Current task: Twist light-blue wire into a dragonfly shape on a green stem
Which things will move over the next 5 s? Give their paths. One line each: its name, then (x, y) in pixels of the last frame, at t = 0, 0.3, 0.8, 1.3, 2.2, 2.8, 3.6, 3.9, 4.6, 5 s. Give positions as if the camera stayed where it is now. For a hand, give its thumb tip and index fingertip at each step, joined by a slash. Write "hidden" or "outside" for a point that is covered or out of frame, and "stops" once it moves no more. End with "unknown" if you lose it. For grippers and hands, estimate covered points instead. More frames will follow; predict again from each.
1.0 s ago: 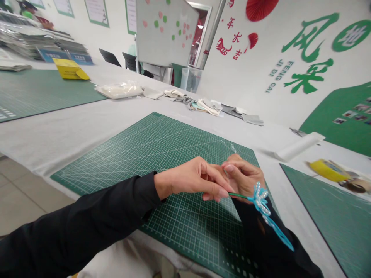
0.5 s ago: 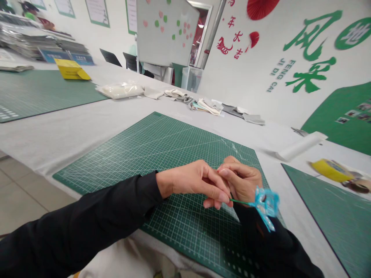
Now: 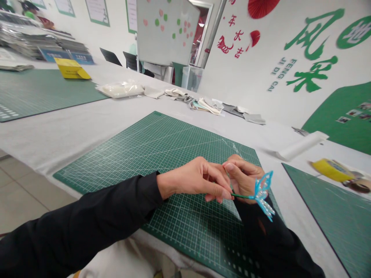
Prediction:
light-blue wire dragonfly on green stem: (255, 198) (255, 191) (245, 163) (223, 139) (226, 149) (230, 151) (233, 153) (234, 154) (237, 162) (235, 159)
left hand: (233, 199)/(229, 200) (233, 191)/(231, 195) (230, 168)/(228, 171) (214, 148)/(217, 147) (216, 155)/(217, 156) (226, 162)/(223, 161) (227, 162)/(224, 161) (230, 164)/(224, 163) (227, 176)/(229, 184) (227, 173)/(227, 178)
right hand: (225, 165)/(223, 168) (227, 161)/(225, 165) (228, 159)/(231, 159) (224, 160)/(225, 164) (241, 157)/(244, 148) (222, 161)/(221, 157) (225, 162)/(226, 159) (226, 162)/(226, 159) (232, 173)/(225, 173) (229, 169)/(225, 168)

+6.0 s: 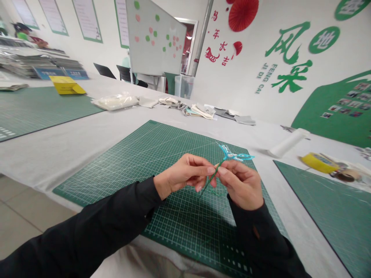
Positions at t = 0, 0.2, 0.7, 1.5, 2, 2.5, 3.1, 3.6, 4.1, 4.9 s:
light-blue wire dragonfly on green stem: (224, 160) (224, 160) (225, 160) (223, 157) (220, 161) (221, 156) (217, 153) (203, 139) (201, 135) (215, 152)
left hand: (217, 170)/(215, 177) (217, 174)/(216, 179) (216, 173)/(214, 180) (216, 169)/(214, 175) (214, 171)/(215, 173) (216, 164)/(215, 166) (214, 162)/(212, 162) (203, 149)/(202, 150) (199, 146)/(200, 148) (211, 160)/(210, 160)
right hand: (219, 169)/(218, 169) (221, 172)/(219, 172) (219, 173)/(217, 174) (217, 168)/(217, 169) (217, 170)/(215, 172) (217, 165)/(216, 164) (217, 165)/(214, 166) (211, 166)/(210, 171) (232, 160)/(229, 165) (210, 166)/(208, 158)

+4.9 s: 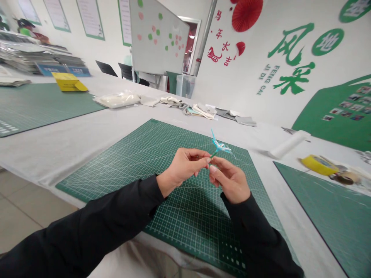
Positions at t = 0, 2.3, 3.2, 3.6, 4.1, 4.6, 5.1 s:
light-blue wire dragonfly on green stem: (216, 151) (211, 146) (199, 136) (208, 142) (205, 140) (210, 145) (217, 152)
left hand: (213, 160)/(212, 160) (206, 155)/(205, 157) (198, 146)/(198, 149) (203, 153)/(203, 153) (202, 150)/(202, 150) (206, 153)/(206, 155) (210, 160)/(212, 157)
right hand: (212, 165)/(209, 158) (248, 204)/(244, 183) outside/(214, 262) (203, 166)/(203, 155) (203, 158)/(203, 153) (206, 157)/(205, 153) (211, 163)/(207, 157)

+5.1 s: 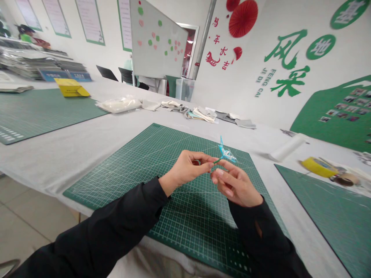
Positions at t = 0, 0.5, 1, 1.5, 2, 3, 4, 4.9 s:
light-blue wire dragonfly on green stem: (222, 158) (224, 159) (224, 159) (225, 159) (227, 164) (223, 155) (231, 162) (229, 161)
left hand: (215, 166)/(217, 162) (216, 167)/(218, 168) (219, 168)/(218, 169) (218, 167)/(219, 169) (218, 176)/(222, 183) (218, 170)/(218, 176) (224, 173)/(220, 175) (220, 178)/(222, 183)
right hand: (217, 169)/(212, 163) (218, 171)/(213, 163) (218, 167)/(219, 164) (221, 166)/(219, 164) (220, 173)/(219, 178) (224, 170)/(221, 172) (224, 172)/(224, 169) (226, 174)/(224, 172)

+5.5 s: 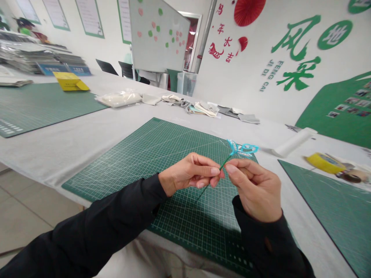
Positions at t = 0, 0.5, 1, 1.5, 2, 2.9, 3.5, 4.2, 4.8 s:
left hand: (222, 172)/(223, 178) (223, 170)/(222, 177) (225, 170)/(223, 171) (221, 170)/(224, 178) (222, 177)/(226, 186) (224, 171)/(223, 178) (229, 169)/(223, 173) (225, 173)/(227, 180) (223, 171)/(225, 177)

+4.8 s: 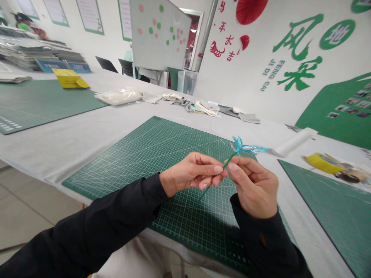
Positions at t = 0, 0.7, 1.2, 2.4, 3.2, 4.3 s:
light-blue wire dragonfly on green stem: (236, 152) (235, 153) (237, 153) (238, 160) (235, 157) (236, 153)
left hand: (224, 170)/(226, 176) (225, 168)/(224, 173) (226, 168)/(225, 170) (224, 178)/(227, 185) (223, 173)/(226, 180) (226, 168)/(226, 171)

